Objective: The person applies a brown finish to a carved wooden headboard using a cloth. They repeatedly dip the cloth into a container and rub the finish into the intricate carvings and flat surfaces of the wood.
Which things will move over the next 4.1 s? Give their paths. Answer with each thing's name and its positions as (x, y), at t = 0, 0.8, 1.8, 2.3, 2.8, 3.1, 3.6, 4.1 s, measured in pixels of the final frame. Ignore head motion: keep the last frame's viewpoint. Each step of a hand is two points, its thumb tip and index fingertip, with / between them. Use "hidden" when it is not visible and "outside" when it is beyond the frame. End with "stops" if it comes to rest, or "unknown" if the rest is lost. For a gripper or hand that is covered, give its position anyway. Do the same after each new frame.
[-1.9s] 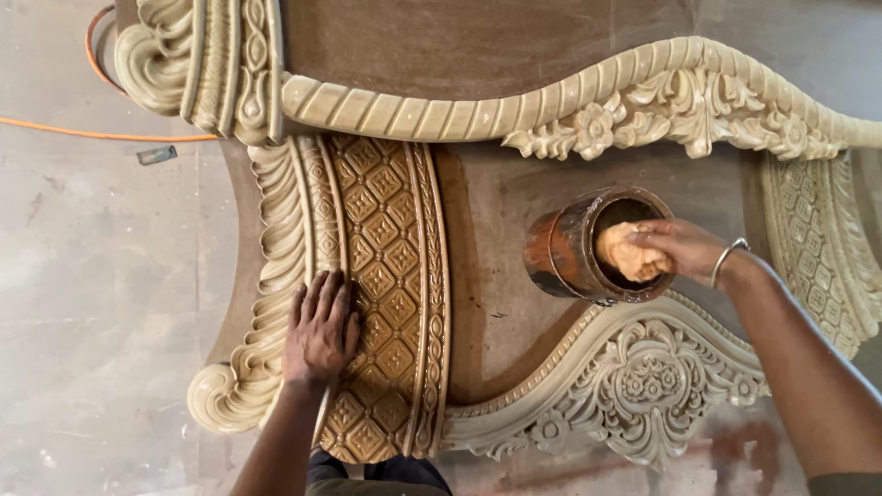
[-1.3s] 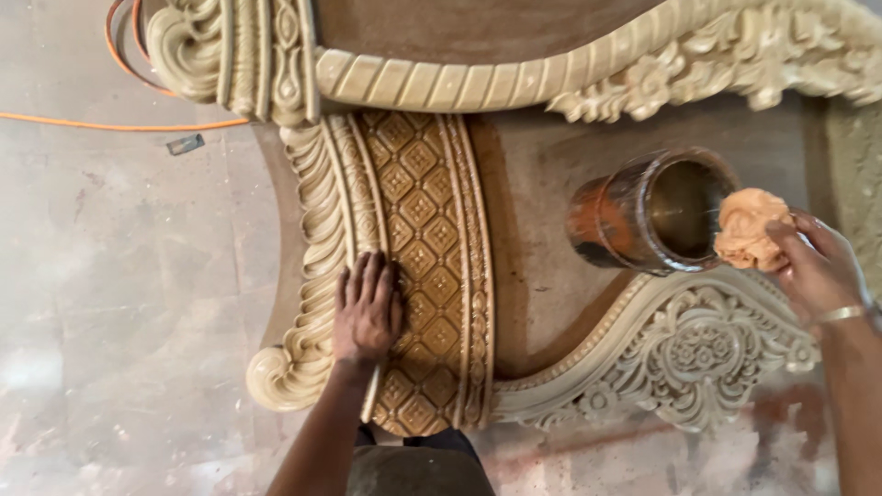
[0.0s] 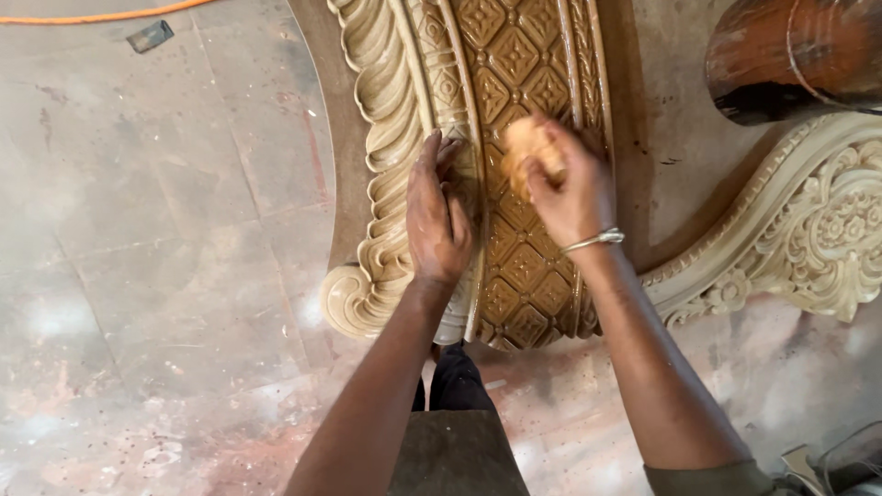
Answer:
orange stained cloth rag: (531, 152) (504, 196) (500, 263) (506, 259) (493, 265) (535, 226) (482, 326) (503, 349)
left hand: (447, 195)/(430, 133) (453, 196)/(444, 144) (452, 191)/(441, 142) (455, 192)/(452, 146) (454, 192)/(454, 145) (439, 206)/(457, 166) (437, 256)/(445, 209) (439, 266)/(445, 218)
right hand: (525, 166)/(531, 124) (499, 212)/(511, 183) (488, 281)/(506, 261) (498, 267)/(507, 235) (501, 265)/(507, 238) (528, 243)/(540, 200) (502, 325)/(488, 312) (523, 331)/(512, 315)

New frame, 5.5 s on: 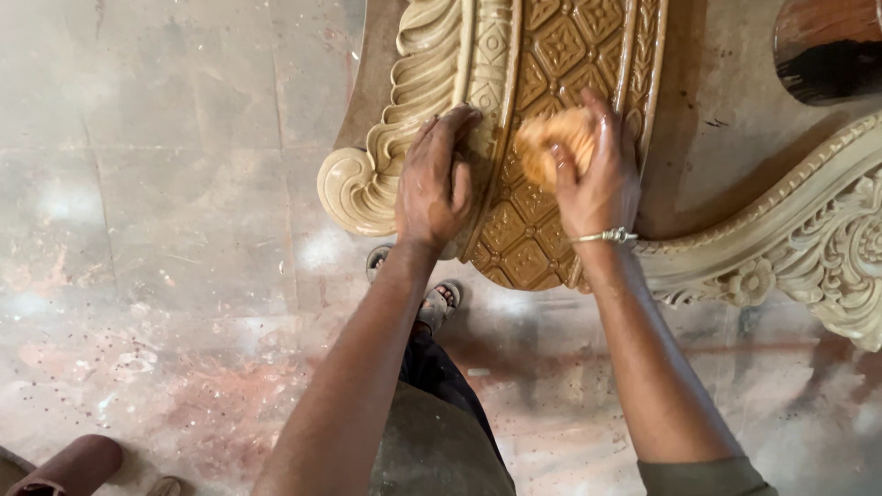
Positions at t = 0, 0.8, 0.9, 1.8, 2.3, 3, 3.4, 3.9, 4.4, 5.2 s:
orange stained cloth rag: (554, 143) (550, 75) (584, 31) (534, 29) outside outside outside outside outside outside
left hand: (463, 163)/(464, 105) (467, 156)/(472, 90) (464, 154)/(472, 88) (488, 72)/(477, 12) (485, 83)/(476, 13) (492, 75)/(484, 16) (493, 79)/(486, 14) (494, 76)/(485, 16) (492, 73)/(484, 10) (496, 69)/(485, 6)
right hand: (549, 150)/(574, 105) (538, 98)/(552, 60) (575, 44)/outside (532, 35)/(540, 4) outside outside outside outside outside (514, 20)/outside

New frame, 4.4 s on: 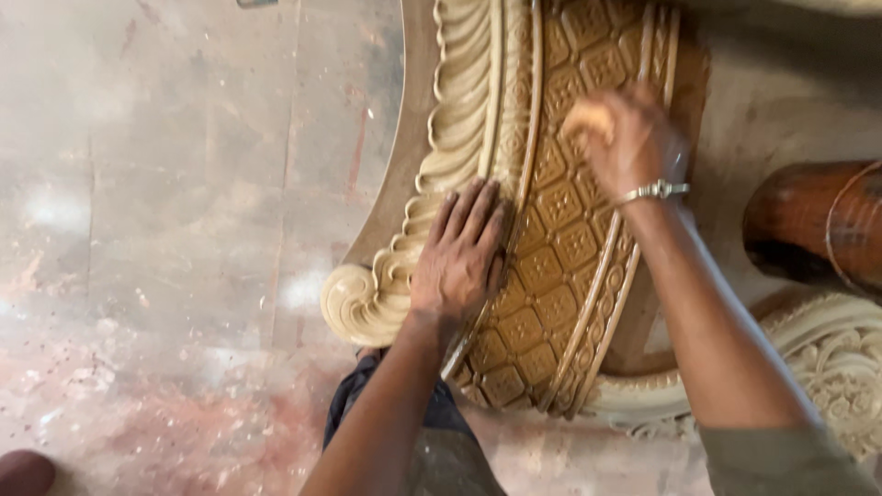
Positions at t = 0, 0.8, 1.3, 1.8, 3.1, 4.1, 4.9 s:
orange stained cloth rag: (588, 121) (532, 174) (552, 128) (552, 135) (550, 67) (545, 17) hidden
left hand: (500, 251)/(501, 199) (504, 250)/(502, 197) (504, 253)/(504, 197) (504, 254)/(505, 199) (516, 130)/(503, 79) (515, 124)/(504, 80) (506, 134)/(499, 76)
right hand: (584, 129)/(587, 99) (526, 191)/(548, 165) (545, 142)/(557, 106) (548, 150)/(562, 124) (543, 77)/(555, 47) (550, 16)/outside (545, 19)/(535, 20)

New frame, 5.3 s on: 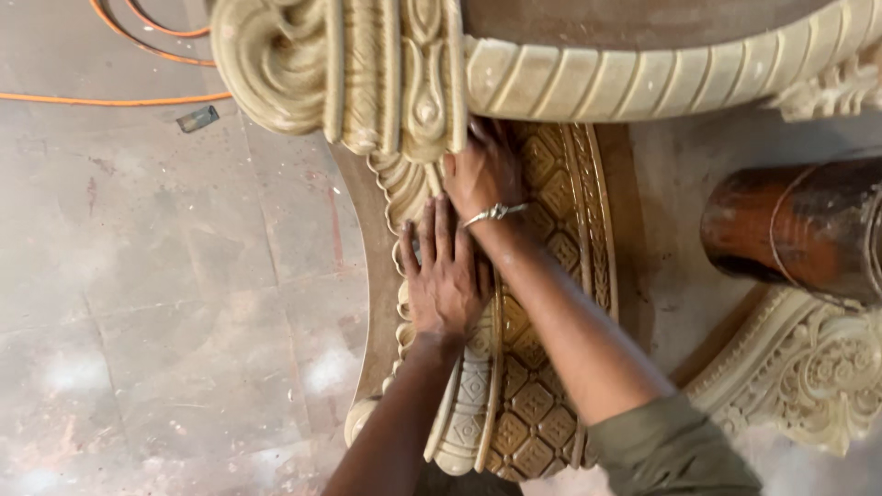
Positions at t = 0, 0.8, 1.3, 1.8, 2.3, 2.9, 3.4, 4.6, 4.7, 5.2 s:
orange stained cloth rag: hidden (534, 133) (541, 141) (538, 144) (551, 141) (545, 197) (565, 251) (567, 276) (552, 298) (574, 249)
left hand: (476, 257)/(457, 203) (478, 259)/(456, 209) (473, 262)/(448, 211) (473, 258)/(447, 214) (472, 258)/(448, 213) (475, 256)/(450, 211) (473, 256)/(450, 212) (472, 254)/(445, 209) (467, 257)/(445, 210) (466, 268)/(444, 218)
right hand: (451, 153)/(453, 125) (531, 138)/(538, 145) (537, 127)/(531, 130) (545, 143)/(549, 131) (553, 101)/(552, 124) (546, 215)/(542, 189) (568, 272)/(554, 237) (563, 282)/(566, 256) (548, 308)/(550, 282) (571, 263)/(569, 234)

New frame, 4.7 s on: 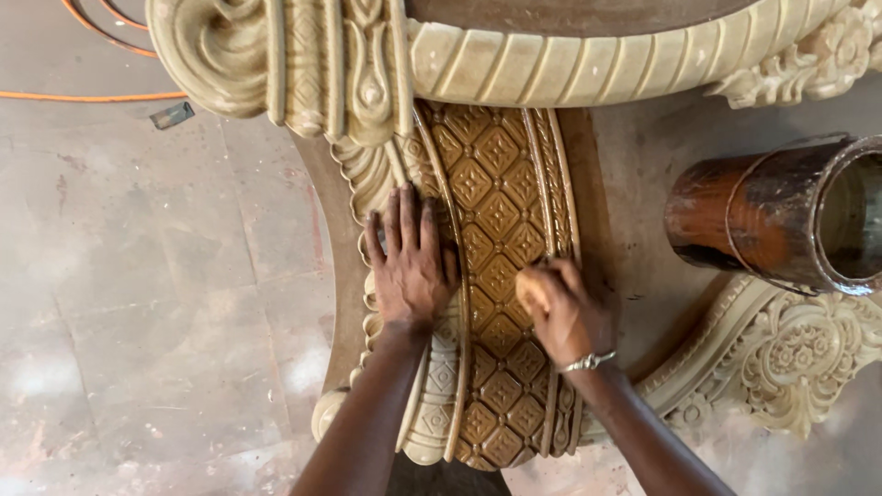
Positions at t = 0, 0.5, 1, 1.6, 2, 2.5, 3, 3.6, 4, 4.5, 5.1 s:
orange stained cloth rag: (533, 288) (553, 237) (571, 272) (527, 295) (516, 277) (531, 324) (524, 377) (576, 319) (560, 306) (564, 329) (536, 192)
right hand: (530, 298)/(531, 271) (550, 251)/(548, 223) (564, 271)/(558, 253) (527, 308)/(522, 290) (523, 300)/(510, 263) (542, 347)/(538, 314) (548, 397)/(529, 386) (569, 333)/(588, 308) (566, 334)/(557, 305) (577, 360)/(556, 330) (528, 191)/(537, 186)

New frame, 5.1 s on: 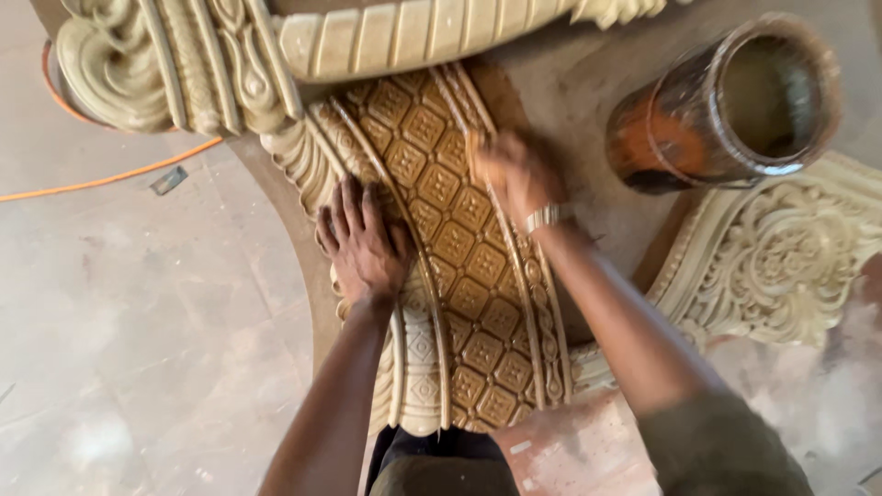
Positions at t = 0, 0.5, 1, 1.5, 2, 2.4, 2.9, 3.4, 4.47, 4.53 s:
orange stained cloth rag: (484, 158) (456, 110) (505, 290) (586, 399) (690, 438) (694, 415) (795, 417) outside hidden outside
left hand: (392, 226)/(364, 183) (396, 224)/(367, 183) (386, 237)/(357, 194) (549, 404)/(542, 383) outside outside unknown
right hand: (474, 157)/(484, 154) (456, 108)/(456, 88) (520, 336)/(501, 295) (598, 395)/(583, 352) (688, 350)/(665, 331) (698, 310)/(683, 303) outside outside unknown

